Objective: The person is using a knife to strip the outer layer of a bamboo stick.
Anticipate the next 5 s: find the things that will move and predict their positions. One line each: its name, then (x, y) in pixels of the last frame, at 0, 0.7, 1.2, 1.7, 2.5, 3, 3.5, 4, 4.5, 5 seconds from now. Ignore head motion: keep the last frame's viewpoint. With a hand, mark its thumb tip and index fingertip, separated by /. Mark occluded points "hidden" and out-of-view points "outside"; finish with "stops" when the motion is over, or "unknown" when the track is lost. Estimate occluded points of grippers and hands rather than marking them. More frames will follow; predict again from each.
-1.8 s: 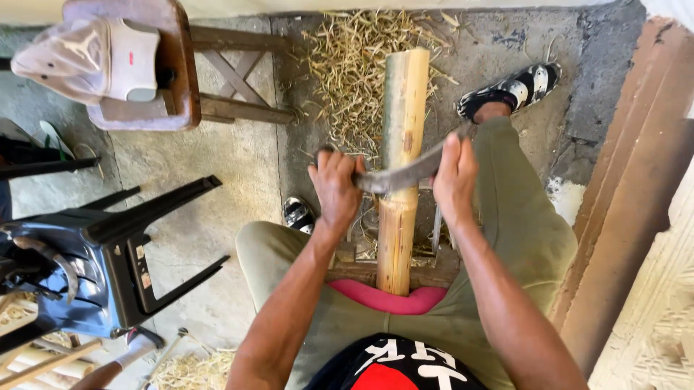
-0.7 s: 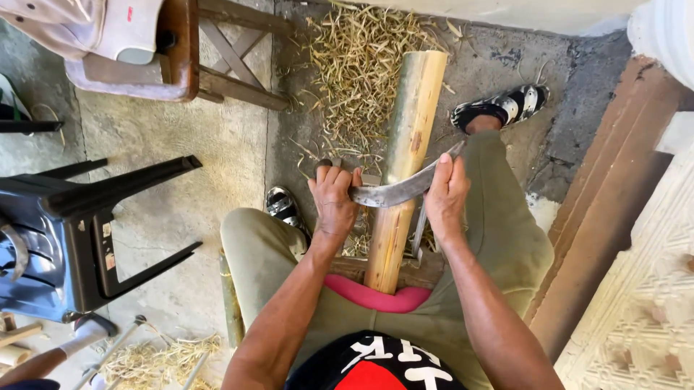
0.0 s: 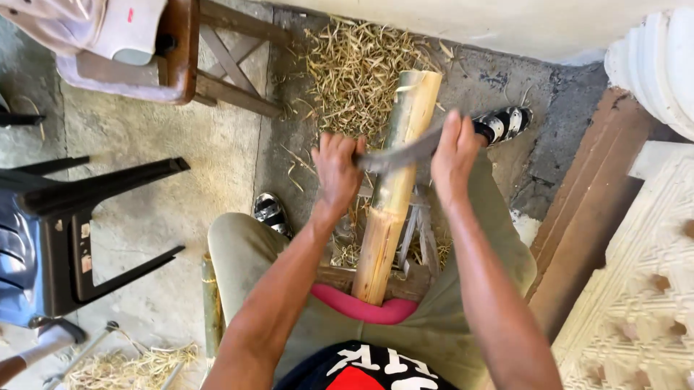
curved knife: (395, 159) (408, 66) (400, 120) (350, 116) (342, 195) (371, 289) (381, 255) (378, 255) (382, 226) (376, 248)
partly peeled bamboo stick: (395, 188) (395, 188) (395, 188) (398, 176) (384, 243) (382, 273) stops
left hand: (366, 141)/(356, 155) (370, 45)/(364, 60) (366, 94)/(357, 108) (340, 143)/(339, 149) (315, 204)/(310, 214) (349, 270)/(338, 275) (353, 235)/(343, 243) (349, 235)/(342, 242) (353, 207)/(345, 214) (346, 223)/(338, 231)
right hand: (454, 116)/(442, 130) outside/(467, 25) (472, 78)/(454, 91) (377, 183)/(420, 163) (365, 259)/(382, 230) (427, 270)/(416, 276) (439, 232)/(431, 239) (435, 233)/(425, 240) (442, 200)/(433, 208) (431, 224)/(423, 233)

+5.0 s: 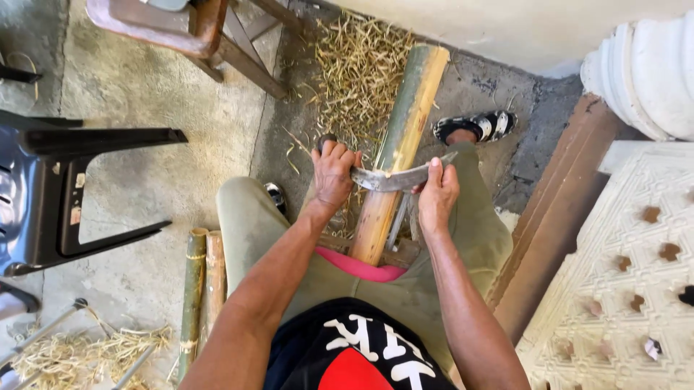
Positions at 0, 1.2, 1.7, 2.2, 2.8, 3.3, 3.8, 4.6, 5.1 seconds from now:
curved knife: (385, 182) (390, 184) (392, 177) (390, 185) (398, 143) (397, 168) (395, 157) (415, 58) (395, 169)
left hand: (360, 155)/(352, 163) (365, 157)/(359, 161) (370, 146)/(362, 154) (368, 151)/(362, 158) (372, 120)/(370, 125) (373, 141)/(370, 144) (370, 134)/(370, 137) (387, 29)/(386, 35) (374, 134)/(368, 139)
right hand: (437, 160)/(428, 172) (435, 171)/(430, 177) (439, 163)/(435, 172) (437, 175)/(432, 179) (450, 131)/(444, 139) (446, 158)/(442, 167) (444, 149)/(439, 155) (474, 44)/(464, 50) (445, 162)/(438, 168)

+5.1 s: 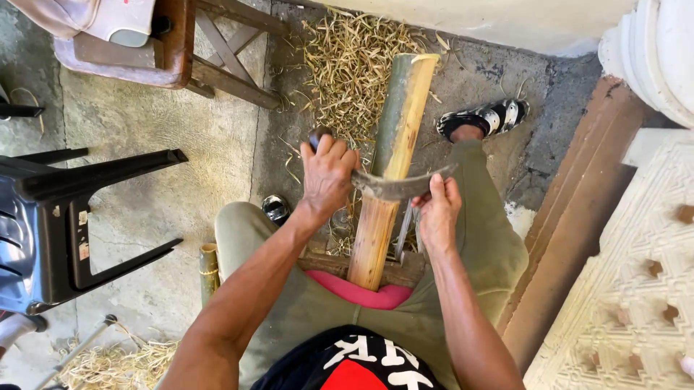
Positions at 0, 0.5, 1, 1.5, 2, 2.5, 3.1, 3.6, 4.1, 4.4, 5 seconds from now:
curved knife: (383, 190) (401, 74) (382, 184) (396, 93) (384, 156) (382, 152) (396, 59) (376, 183) (387, 69) (378, 176) (392, 65)
left hand: (357, 157)/(351, 162) (367, 44)/(369, 48) (351, 153)/(342, 164) (372, 66)/(362, 81) (354, 131)/(351, 142) (355, 130)/(349, 139) (359, 53)/(357, 59) (347, 161)/(340, 175) (351, 65)/(353, 68) (350, 159)/(345, 167) (358, 61)/(358, 73)
right hand: (437, 176)/(430, 183) (466, 53)/(454, 60) (436, 168)/(431, 177) (457, 64)/(449, 71) (443, 132)/(437, 141) (439, 122)/(437, 130) (458, 27)/(452, 39) (427, 155)/(424, 164) (449, 25)/(443, 40) (428, 145)/(425, 151) (453, 18)/(449, 30)

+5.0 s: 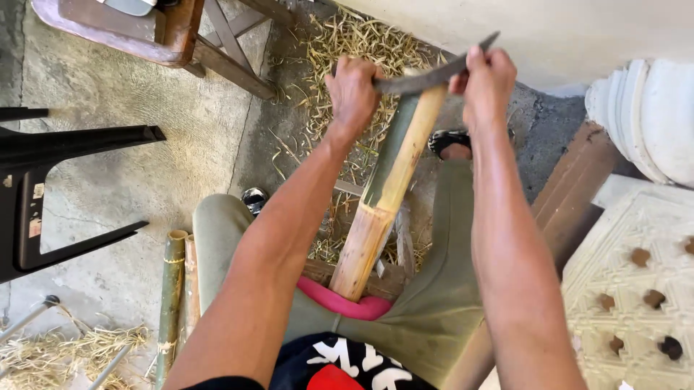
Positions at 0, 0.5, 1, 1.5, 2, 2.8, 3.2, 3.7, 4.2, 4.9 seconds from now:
curved knife: (412, 85) (294, 221) (287, 265) (289, 257) (285, 268) (287, 264) (272, 247) (363, 246) (387, 269) (400, 241)
partly peeled bamboo stick: (386, 187) (395, 224) (403, 224) (411, 209) (415, 212) (422, 221) (410, 212) (417, 211) (423, 200) (423, 200)
left hand: (378, 75)/(377, 87) (272, 225)/(263, 229) (264, 263)/(263, 262) (267, 265)/(267, 258) (257, 275)/(252, 271) (267, 268)/(263, 272) (254, 262)/(248, 273) (342, 237)/(325, 250) (371, 248)/(360, 251) (377, 212)/(376, 212)
right hand: (477, 51)/(471, 62) (361, 254)/(405, 236) (368, 263)/(405, 254) (381, 252)/(424, 243) (383, 243)/(423, 242) (398, 241)/(415, 224) (382, 233)/(413, 223) (387, 233)/(410, 224) (435, 258)/(429, 260) (450, 229)/(443, 232)

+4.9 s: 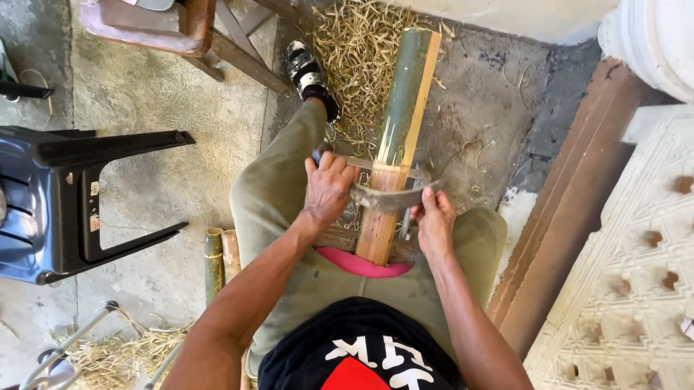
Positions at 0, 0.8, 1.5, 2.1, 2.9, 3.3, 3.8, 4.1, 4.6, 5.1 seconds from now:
curved knife: (380, 200) (390, 159) (387, 158) (383, 167) (379, 182) (382, 175) (388, 132) (385, 149) (385, 158) (404, 75)
left hand: (353, 172)/(352, 173) (363, 141)/(364, 140) (362, 139)/(360, 142) (358, 148)/(354, 153) (348, 168)/(348, 168) (356, 158)/(351, 165) (353, 121)/(354, 121) (352, 136)/(353, 135) (354, 136)/(348, 147) (368, 61)/(371, 63)
right hand: (428, 186)/(422, 190) (441, 151)/(436, 159) (439, 137)/(431, 142) (434, 146)/(427, 150) (427, 163)/(420, 171) (429, 148)/(421, 157) (437, 102)/(427, 111) (433, 128)/(427, 134) (431, 135)/(427, 144) (462, 44)/(454, 51)

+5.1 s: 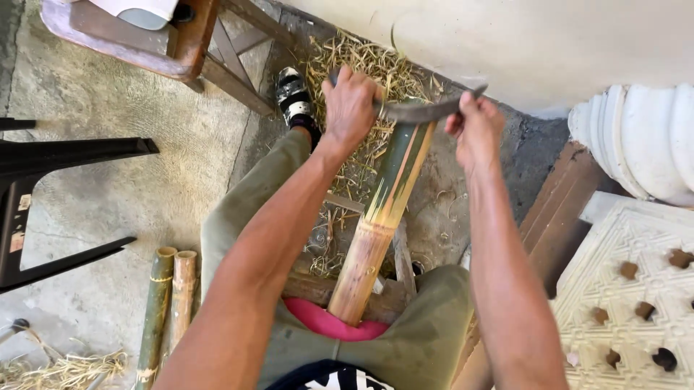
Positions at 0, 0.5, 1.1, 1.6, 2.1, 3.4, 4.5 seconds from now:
curved knife: (407, 114) (381, 176) (377, 188) (410, 91) (372, 199) (416, 76) (403, 122)
left hand: (372, 94)/(375, 97) (353, 146)/(348, 152) (347, 163)/(345, 165) (380, 53)/(376, 63) (348, 163)/(339, 172) (391, 45)/(387, 53) (378, 84)/(375, 92)
right hand: (468, 94)/(460, 100) (434, 165)/(427, 170) (431, 180)/(427, 183) (477, 79)/(465, 85) (422, 197)/(416, 201) (478, 74)/(468, 79) (459, 116)/(451, 119)

